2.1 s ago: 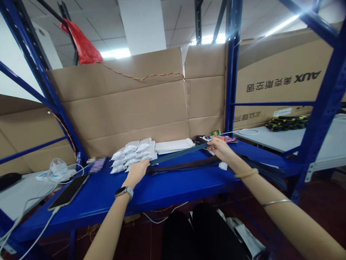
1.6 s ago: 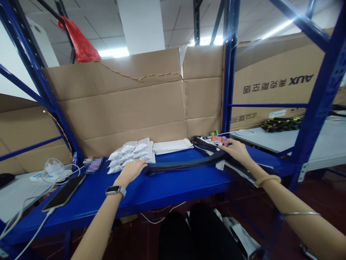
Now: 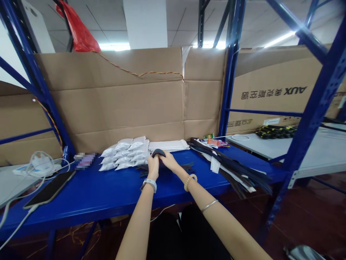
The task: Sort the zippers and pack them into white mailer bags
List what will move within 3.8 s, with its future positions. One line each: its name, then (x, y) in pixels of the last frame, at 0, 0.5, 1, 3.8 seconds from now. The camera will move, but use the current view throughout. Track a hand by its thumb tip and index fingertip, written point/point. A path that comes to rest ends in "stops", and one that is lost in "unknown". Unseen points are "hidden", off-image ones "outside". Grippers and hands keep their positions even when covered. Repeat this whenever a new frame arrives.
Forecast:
folded dark zipper bundle: (158, 155) (155, 156) (156, 156) (181, 135)
white bubble mailer bag: (169, 145) (169, 145) (169, 145) (167, 137)
left hand: (159, 154)/(160, 151) (156, 153)/(158, 147) (156, 151)/(159, 146) (166, 145)/(170, 138)
right hand: (161, 156)/(157, 154) (156, 158)/(153, 152) (155, 158)/(154, 153) (178, 141)/(182, 142)

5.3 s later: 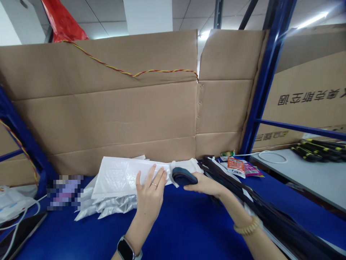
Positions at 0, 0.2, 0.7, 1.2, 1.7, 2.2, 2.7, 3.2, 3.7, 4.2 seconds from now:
folded dark zipper bundle: (187, 177) (186, 181) (190, 185) (193, 191) (192, 194) (191, 188) (192, 190) (193, 192) (191, 192) (189, 182)
white bubble mailer bag: (132, 178) (136, 176) (142, 173) (148, 172) (146, 186) (138, 188) (138, 189) (142, 191) (140, 189) (136, 191)
left hand: (163, 183)/(171, 172) (166, 184)/(175, 175) (172, 190)/(182, 183) (178, 196)/(191, 190) (180, 197)/(188, 190) (172, 190)/(178, 184) (173, 190)/(180, 186) (179, 194)/(184, 182) (171, 189)/(177, 182) (170, 187)/(173, 176)
right hand: (184, 189)/(185, 187) (185, 193)/(182, 190) (187, 199)/(191, 197) (187, 209)/(187, 206) (189, 213)/(192, 207) (197, 202)/(188, 190) (187, 194)/(187, 193) (184, 195)/(184, 194) (187, 205)/(180, 191) (190, 191)/(187, 181)

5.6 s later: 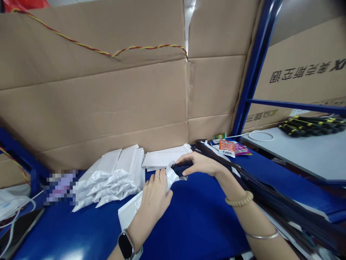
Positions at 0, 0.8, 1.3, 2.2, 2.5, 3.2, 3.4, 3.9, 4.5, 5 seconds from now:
white bubble mailer bag: (147, 197) (148, 197) (144, 196) (146, 194) (143, 194) (157, 215) (167, 226) (168, 214) stops
left hand: (165, 189)/(165, 169) (166, 189)/(167, 168) (162, 184)/(161, 166) (164, 183)/(160, 161) (162, 182)/(158, 161) (169, 177)/(162, 164) (169, 175)/(173, 175) (162, 171)/(161, 165) (158, 170)/(158, 165) (160, 171)/(157, 164)
right hand: (185, 175)/(176, 166) (173, 176)/(171, 177) (173, 169)/(171, 169) (171, 164)/(167, 163) (175, 169)/(167, 175) (168, 178)/(169, 182) (168, 178)/(167, 185) (162, 177)/(162, 172) (165, 168)/(168, 158) (166, 168)/(164, 169)

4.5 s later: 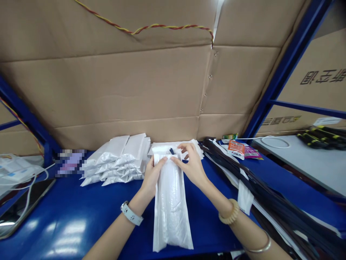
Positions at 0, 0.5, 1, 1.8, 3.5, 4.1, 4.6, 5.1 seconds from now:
white bubble mailer bag: (171, 202) (171, 203) (173, 206) (173, 203) (85, 166) (91, 157) (95, 153) (99, 148)
right hand: (173, 158)/(177, 148) (173, 158)/(171, 159) (171, 161)/(170, 163) (174, 161)/(174, 158) (107, 162)/(103, 162) (96, 165)/(86, 154) (95, 166)/(91, 145) (204, 147)/(208, 140)

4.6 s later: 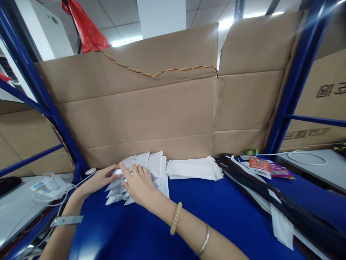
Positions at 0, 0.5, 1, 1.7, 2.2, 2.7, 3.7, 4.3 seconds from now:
bunch of long dark zippers: hidden (275, 200) (277, 197) (257, 185) (216, 194) (211, 203) (214, 204) (213, 206)
left hand: (120, 176)/(124, 168) (121, 172)/(123, 160) (201, 191)/(205, 193) (214, 172)/(218, 178) (195, 172)/(197, 173) (200, 182)/(200, 176) (191, 178)/(191, 176) (197, 182)/(196, 177)
right hand: (126, 182)/(124, 163) (225, 165)/(228, 157) (239, 168)/(241, 167) (225, 158)/(223, 159) (195, 187)/(195, 190) (201, 171)/(197, 173) (205, 200)/(213, 209) (195, 181)/(195, 188)

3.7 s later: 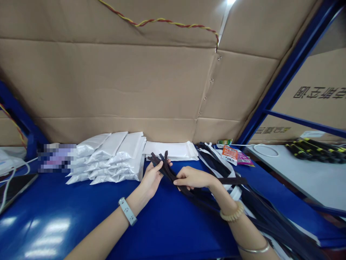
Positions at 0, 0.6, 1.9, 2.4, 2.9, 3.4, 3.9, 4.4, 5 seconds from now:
bunch of long dark zippers: (183, 188) (181, 190) (187, 190) (178, 189) (178, 188) (178, 184) (176, 203) (151, 197) (168, 210)
left hand: (164, 162)/(165, 159) (170, 166)/(170, 161) (182, 176)/(183, 178) (176, 165)/(176, 158) (172, 162)/(175, 159) (172, 161)/(173, 155) (170, 160)/(171, 166) (152, 155)/(155, 160) (171, 169)/(172, 170)
right hand: (175, 183)/(181, 191) (168, 165)/(168, 171) (177, 155)/(175, 160) (167, 173)/(168, 151) (168, 172)/(169, 148) (171, 163)/(169, 157) (203, 153)/(202, 148) unknown

